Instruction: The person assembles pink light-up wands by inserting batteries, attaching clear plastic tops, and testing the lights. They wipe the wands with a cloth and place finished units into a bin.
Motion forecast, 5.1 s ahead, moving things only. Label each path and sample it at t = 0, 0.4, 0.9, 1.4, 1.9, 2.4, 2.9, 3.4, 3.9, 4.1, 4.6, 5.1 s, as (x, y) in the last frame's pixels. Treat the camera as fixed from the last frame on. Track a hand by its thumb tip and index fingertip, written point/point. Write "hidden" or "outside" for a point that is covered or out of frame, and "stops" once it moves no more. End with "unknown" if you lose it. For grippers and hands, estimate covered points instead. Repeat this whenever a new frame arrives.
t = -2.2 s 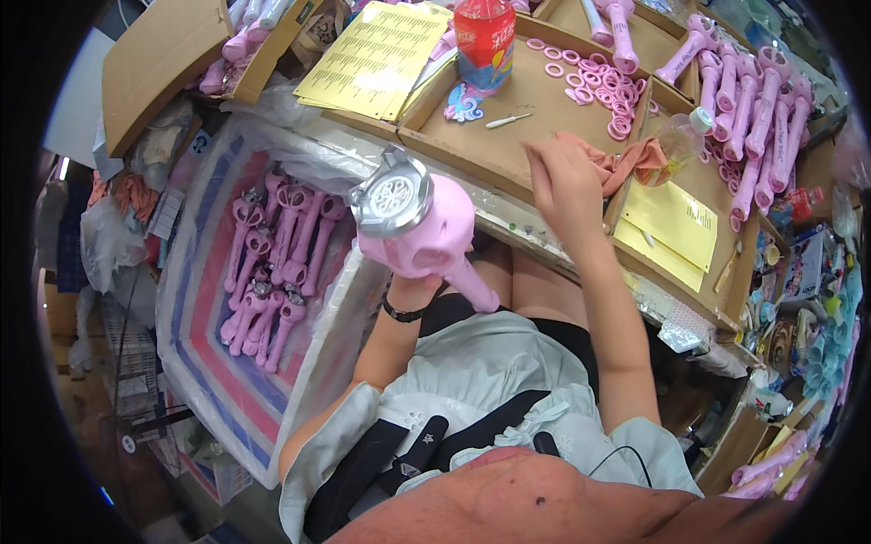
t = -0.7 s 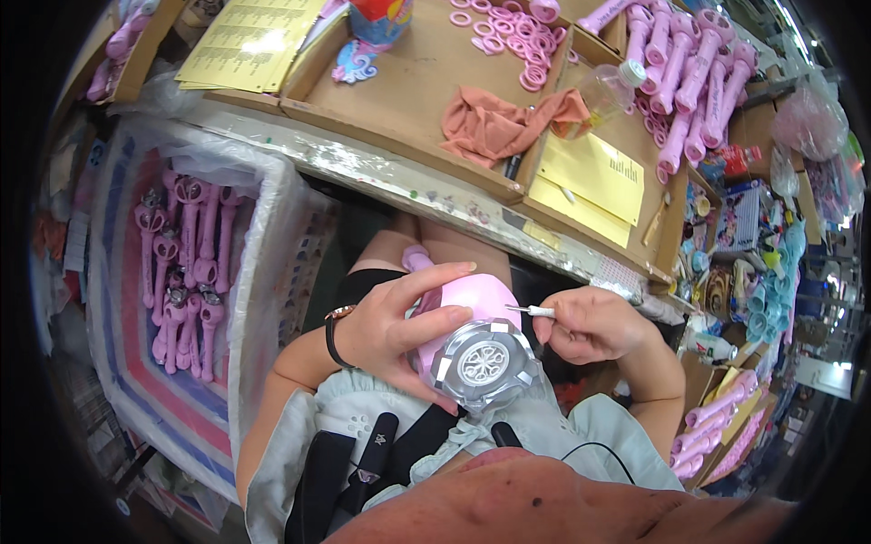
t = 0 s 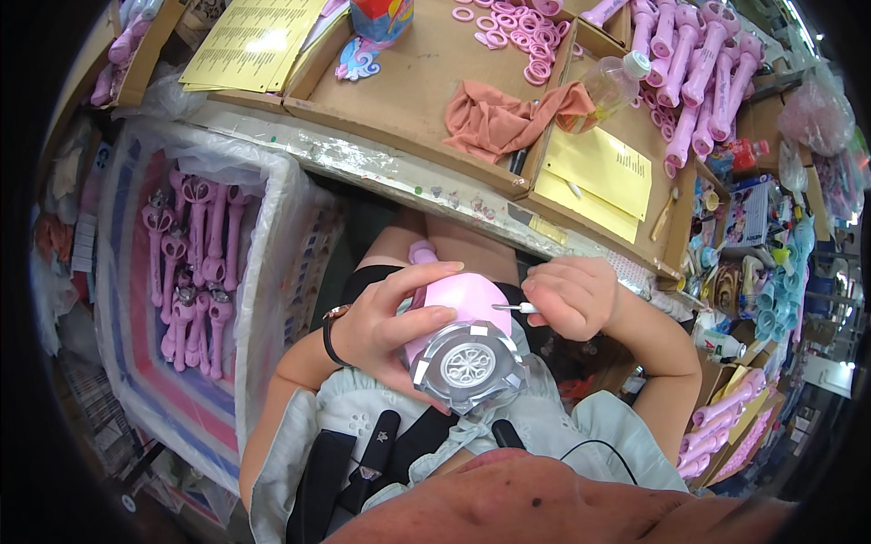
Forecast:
pink light-up wand with silver crown: (457, 313) (466, 310) (450, 292) (443, 296) (439, 293) (436, 288) (437, 282) (413, 225) (452, 246) (453, 253) (453, 244) (458, 256)
small white-handled knife: (525, 307) (530, 304) (518, 287) (519, 292) (513, 285) (507, 282) (524, 260) (494, 241) (509, 265) (512, 269) (512, 258) (508, 275)
left hand: (442, 403)/(454, 313) (449, 402)/(464, 304) (440, 397)/(435, 287) (435, 403)/(426, 301) (446, 366)/(413, 294) (453, 350)/(412, 292) (418, 368)/(434, 262) (384, 210)/(398, 122) (416, 269)/(459, 138) (437, 286)/(458, 138) (438, 265)/(453, 135) (443, 275)/(467, 152)
right hand: (519, 309)/(529, 291) (537, 305)/(524, 337) (531, 286)/(524, 258) (533, 291)/(547, 252) (527, 287)/(525, 240) (522, 279)/(520, 238) (536, 260)/(534, 220) (509, 243)/(508, 209) (527, 260)/(514, 299) (516, 286)/(497, 294) (512, 273)/(514, 257) (509, 278)/(496, 292)

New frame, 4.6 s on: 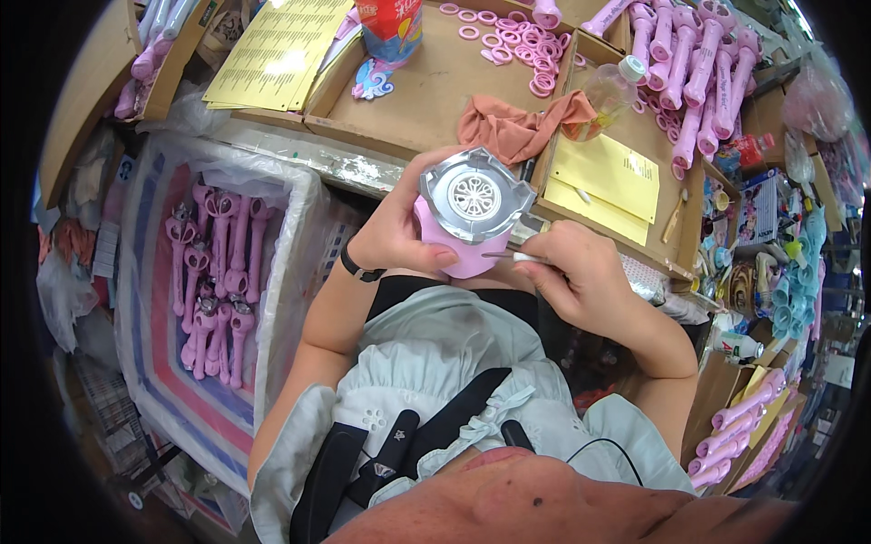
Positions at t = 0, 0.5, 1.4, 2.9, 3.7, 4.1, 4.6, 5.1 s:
pink light-up wand with silver crown: (464, 245) (468, 256) (457, 218) (375, 199) (385, 208) stops
small white-handled knife: (520, 257) (516, 272) (514, 223) hidden hidden hidden hidden hidden
left hand: (450, 264)/(461, 145) (455, 273)/(475, 160) (445, 219)/(442, 125) (305, 137)/(380, 115) (325, 134)/(398, 121) (328, 134)/(394, 118) (321, 137)/(402, 127) (319, 137)/(399, 126)
right hand: (520, 272)/(521, 256) (517, 275)/(506, 291) (515, 230)/(519, 216) (406, 174)/(406, 156) (421, 173)/(426, 147) (416, 175)/(418, 153) (421, 175)/(425, 152) (417, 183)/(422, 166)

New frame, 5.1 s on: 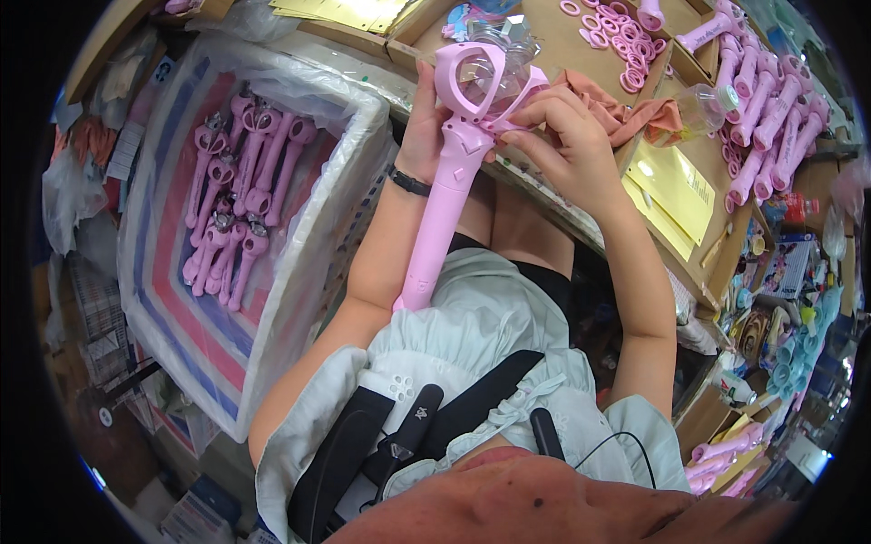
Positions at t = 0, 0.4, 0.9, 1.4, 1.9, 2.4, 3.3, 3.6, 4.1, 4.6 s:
pink light-up wand with silver crown: (459, 160) (456, 162) (457, 161) (458, 160) (453, 160) (465, 142) (466, 147) (466, 140) (474, 130) (463, 122)
left hand: (409, 63)/(496, 76) (403, 63)/(490, 68) (413, 61)/(496, 69) (404, 64)/(501, 75) (392, 71)/(496, 83) (430, 55)/(490, 62) (428, 57)/(497, 68) (452, 67)/(473, 54) (498, 134)/(433, 40) (427, 49)/(486, 44)
right hand: (511, 139)/(520, 123) (504, 133)/(517, 125) (505, 139)/(516, 127) (512, 131)/(515, 115) (516, 127)/(518, 117) (517, 118)/(533, 101) (478, 79)/(522, 84) (494, 94)/(527, 84) (493, 142)/(539, 106) (519, 86)/(523, 68)

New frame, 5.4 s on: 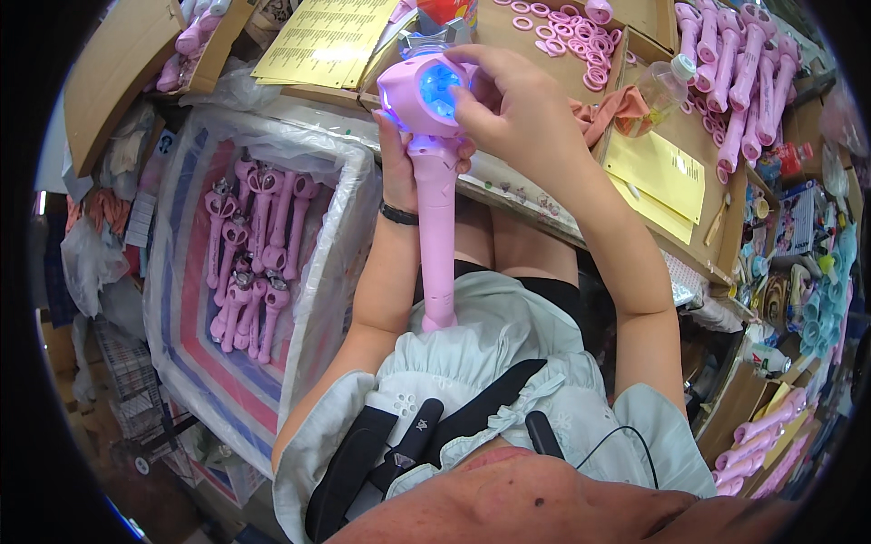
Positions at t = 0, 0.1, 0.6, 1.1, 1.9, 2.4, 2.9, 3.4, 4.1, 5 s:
pink light-up wand with silver crown: (434, 166) (435, 167) (437, 168) (442, 168) (454, 179) (447, 176) (445, 174) (447, 174) (441, 179) (441, 182)
left hand: (359, 115)/(445, 92) (358, 116)/(445, 91) (385, 113)/(450, 95) (369, 111)/(451, 93) (398, 116)/(428, 86) (382, 106)/(446, 85) (382, 105)/(446, 88) (396, 104)/(462, 94) (390, 115)/(451, 102) (399, 118)/(453, 106)
right hand: (456, 98)/(460, 62) (451, 104)/(453, 65) (475, 110)/(480, 73) (480, 108)/(477, 65) (487, 139)/(488, 79) (476, 158)/(489, 78) (493, 131)/(483, 118) (476, 101)/(481, 80) (450, 110)/(435, 82) (448, 125)/(432, 83)

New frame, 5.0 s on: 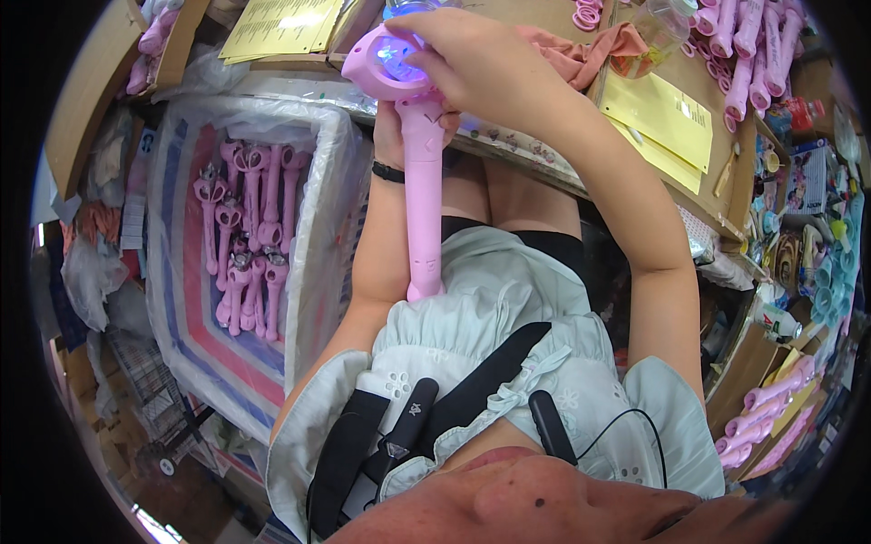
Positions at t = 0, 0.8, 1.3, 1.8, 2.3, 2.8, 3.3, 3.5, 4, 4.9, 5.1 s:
pink light-up wand with silver crown: (421, 136) (420, 137) (422, 138) (401, 145) (405, 139) (405, 113) (437, 118) stops
left hand: (371, 74)/(428, 54) (356, 80)/(442, 59) (348, 80)/(437, 55) (336, 83)/(430, 42) (336, 83)/(434, 51) (307, 90)/(403, 15) (336, 91)/(415, 32) (338, 87)/(414, 34) (326, 100)/(406, 34) (335, 99)/(396, 38) (343, 89)/(406, 36)
right hand: (419, 74)/(397, 30) (401, 67)/(365, 19) (415, 51)/(403, 31) (435, 7)/outside (423, 42)/outside (425, 175)/(422, 160) (456, 143)/(439, 165) stops

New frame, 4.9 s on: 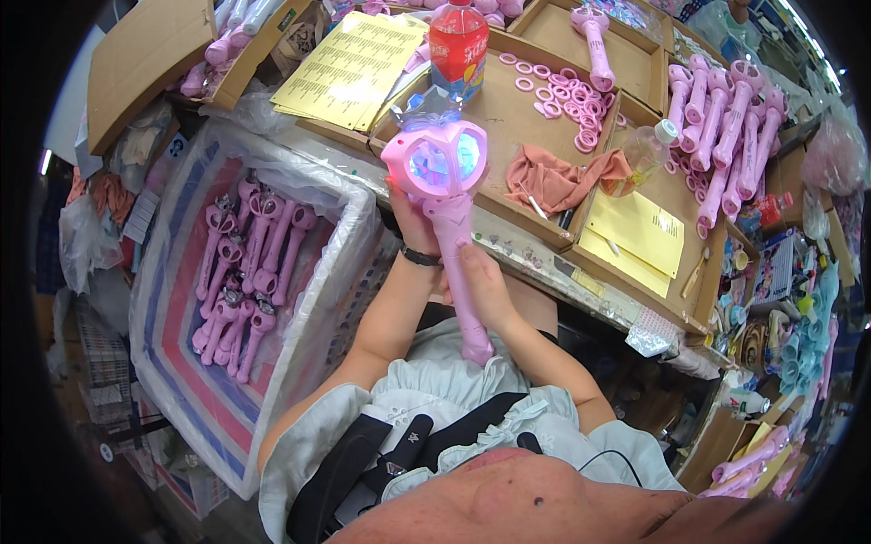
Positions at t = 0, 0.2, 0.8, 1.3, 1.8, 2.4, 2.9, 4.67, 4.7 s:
pink light-up wand with silver crown: (450, 218) (453, 216) (457, 213) (466, 203) (465, 201) (517, 243) (501, 231) (446, 245) (448, 246)
left hand: (376, 182)/(432, 141) (384, 175)/(439, 140) (402, 166)/(438, 142) (451, 168)/(426, 135) (462, 213)/(414, 145) (497, 249)/(483, 182) (477, 239)/(463, 175) (366, 239)/(402, 202) (368, 238)/(404, 202)
right hand: (468, 243)/(445, 261) (468, 242)/(446, 260) (471, 232)/(456, 238) (448, 218)/(502, 158) (458, 237)/(497, 175) (563, 254)/(567, 204) (484, 277)/(489, 241) (444, 291)/(461, 250) (445, 291)/(462, 250)

